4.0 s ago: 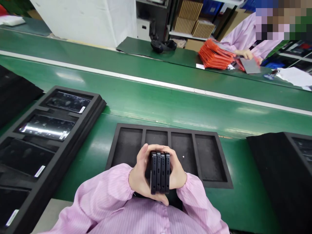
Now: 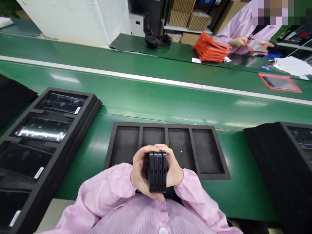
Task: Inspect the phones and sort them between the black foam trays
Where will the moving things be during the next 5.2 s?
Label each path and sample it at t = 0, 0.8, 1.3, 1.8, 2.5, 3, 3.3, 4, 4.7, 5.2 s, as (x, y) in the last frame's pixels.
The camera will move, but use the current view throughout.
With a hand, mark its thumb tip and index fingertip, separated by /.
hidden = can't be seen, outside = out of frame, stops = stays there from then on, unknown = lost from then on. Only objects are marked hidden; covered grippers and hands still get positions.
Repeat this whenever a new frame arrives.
stack of black phones: (157, 172) (159, 184) (160, 180) (155, 184) (150, 156) (153, 155) (153, 155) (152, 155) (154, 156) (156, 156)
left hand: (167, 199)/(146, 150) (164, 230)/(144, 164) (169, 227)/(145, 159) (146, 168)/(142, 136) (159, 133)/(160, 117) (159, 134)/(157, 128) (154, 128)/(155, 128) (147, 153)/(155, 126) (154, 153)/(157, 129) (154, 145)/(158, 130)
right hand: (150, 188)/(158, 150) (151, 195)/(158, 158) (151, 193)/(160, 155) (149, 186)/(156, 162) (158, 152)/(146, 154) (161, 133)/(158, 124) (161, 134)/(157, 126) (158, 151)/(158, 126) (155, 150)/(160, 127) (159, 142)/(162, 129)

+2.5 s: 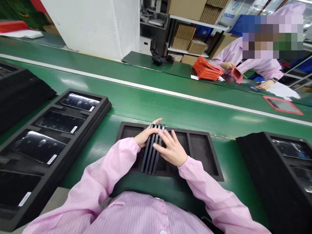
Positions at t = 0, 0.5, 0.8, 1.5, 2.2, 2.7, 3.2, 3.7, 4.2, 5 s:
left hand: (162, 131)/(163, 120) (161, 132)/(160, 128) (157, 127)/(158, 128) (151, 148)/(158, 127) (157, 149)/(160, 129) (157, 141)/(161, 130) (159, 140)/(162, 130) (160, 141)/(161, 131) (158, 141)/(162, 131) (155, 147)/(161, 131)
right hand: (160, 149)/(150, 147) (163, 132)/(160, 126) (163, 133)/(160, 127) (160, 148)/(160, 127) (158, 145)/(162, 128) (161, 139)/(164, 129) (162, 140)/(164, 130) (164, 141)/(164, 130) (163, 140)/(165, 131) (161, 146)/(164, 131)

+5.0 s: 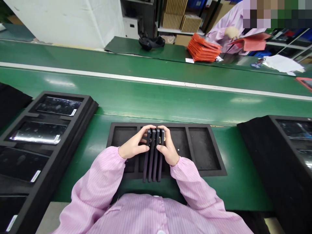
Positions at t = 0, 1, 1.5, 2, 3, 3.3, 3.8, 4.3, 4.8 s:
stack of black phones: (154, 155) (153, 157) (158, 153) (156, 160) (157, 155) (157, 156) (156, 177) (153, 156) (152, 154)
left hand: (149, 149)/(155, 129) (156, 149)/(155, 131) (159, 179)/(155, 144) (158, 189)/(156, 137) (162, 178)/(159, 139) (162, 179)/(158, 138) (159, 193)/(160, 173) (154, 178)/(159, 167) (148, 132)/(148, 125)
right hand: (156, 147)/(158, 128) (155, 148)/(158, 129) (150, 175)/(163, 137) (148, 176)/(160, 134) (148, 172)/(158, 136) (149, 173)/(158, 136) (153, 187)/(154, 162) (158, 178)/(154, 154) (153, 150)/(155, 134)

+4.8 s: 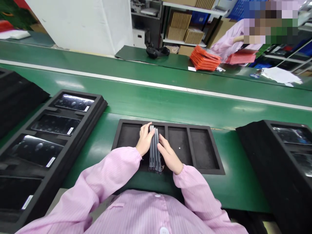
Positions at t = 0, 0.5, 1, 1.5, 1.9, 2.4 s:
stack of black phones: (155, 150) (155, 140) (157, 145) stops
left hand: (152, 129)/(152, 124) (154, 121)/(156, 115) (155, 123)/(160, 124) stops
right hand: (157, 144)/(158, 132) (159, 131)/(159, 124) (159, 127)/(158, 120) (163, 127)/(159, 120) (162, 127)/(160, 119) (155, 133)/(161, 121)

